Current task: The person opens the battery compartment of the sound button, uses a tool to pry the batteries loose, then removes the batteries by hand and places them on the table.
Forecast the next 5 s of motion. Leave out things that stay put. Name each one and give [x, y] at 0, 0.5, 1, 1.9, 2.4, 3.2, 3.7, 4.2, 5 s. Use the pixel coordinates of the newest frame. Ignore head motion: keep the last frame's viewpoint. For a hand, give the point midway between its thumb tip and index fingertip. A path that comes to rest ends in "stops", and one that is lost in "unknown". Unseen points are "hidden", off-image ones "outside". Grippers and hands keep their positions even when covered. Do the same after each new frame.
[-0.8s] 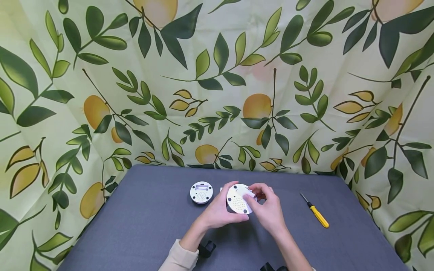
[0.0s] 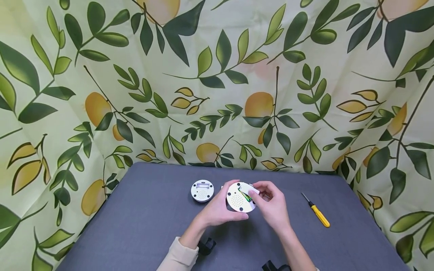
round white sound button: [241, 198] [239, 197] [236, 196] [227, 189] [227, 190] [229, 192] [230, 192] stops
white battery cover: [250, 190] [252, 190] [256, 183] [259, 184] [256, 190] stops
green battery: [247, 196] [246, 194] [241, 191] [232, 185] [233, 186] [235, 187] [236, 188] stops
left hand: [246, 198] [245, 199] [242, 197] [231, 191] [232, 192] [234, 194] stops
right hand: [254, 191] [256, 190] [262, 185] [263, 184] [260, 190] [266, 191] [282, 196] [306, 205] [321, 215]

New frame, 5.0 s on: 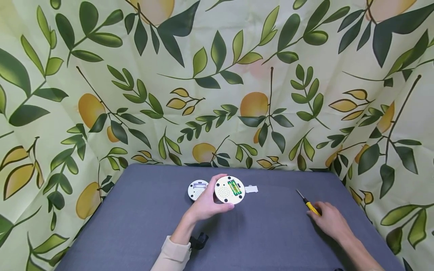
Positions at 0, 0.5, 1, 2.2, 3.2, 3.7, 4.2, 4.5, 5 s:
yellow-handled screwdriver: [311, 207] [311, 207] [316, 203] [296, 197] [276, 186] [268, 188] [266, 191] stops
right hand: [315, 211] [317, 213] [322, 208] [297, 198] [281, 190] [274, 191] [272, 195] stops

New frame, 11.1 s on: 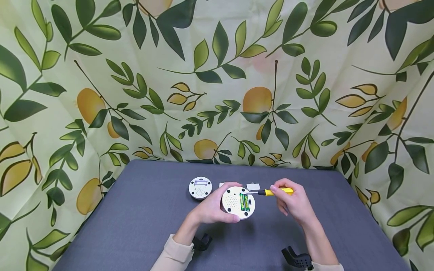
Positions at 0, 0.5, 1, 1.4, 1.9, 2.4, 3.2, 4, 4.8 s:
yellow-handled screwdriver: [269, 192] [271, 194] [271, 194] [272, 194] [271, 192] [271, 190] [286, 194] [309, 196] [314, 201]
right hand: [275, 192] [274, 192] [275, 193] [276, 192] [275, 190] [276, 188] [291, 192] [315, 197] [321, 203]

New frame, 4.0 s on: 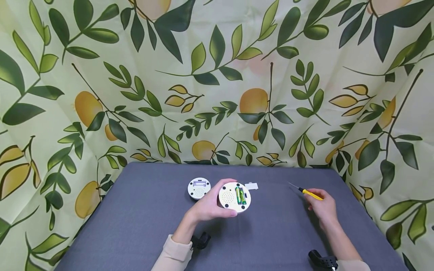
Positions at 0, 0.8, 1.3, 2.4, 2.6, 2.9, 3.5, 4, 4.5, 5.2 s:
yellow-handled screwdriver: [306, 192] [310, 197] [312, 198] stops
right hand: [311, 195] [317, 201] [318, 202] [300, 189] [294, 188] [283, 190] [263, 196] [251, 202] [248, 204] [247, 205]

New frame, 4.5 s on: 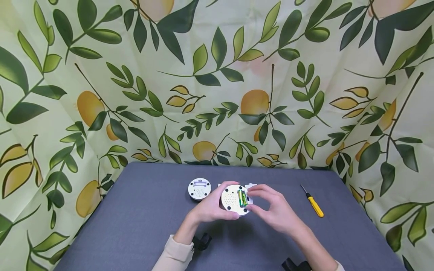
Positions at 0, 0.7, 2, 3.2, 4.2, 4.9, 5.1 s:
green battery: [244, 198] [244, 198] [243, 195] [254, 192] [257, 189] [254, 191] [254, 192]
right hand: [249, 205] [248, 206] [248, 203] [260, 195] [264, 191] [261, 192] [260, 193]

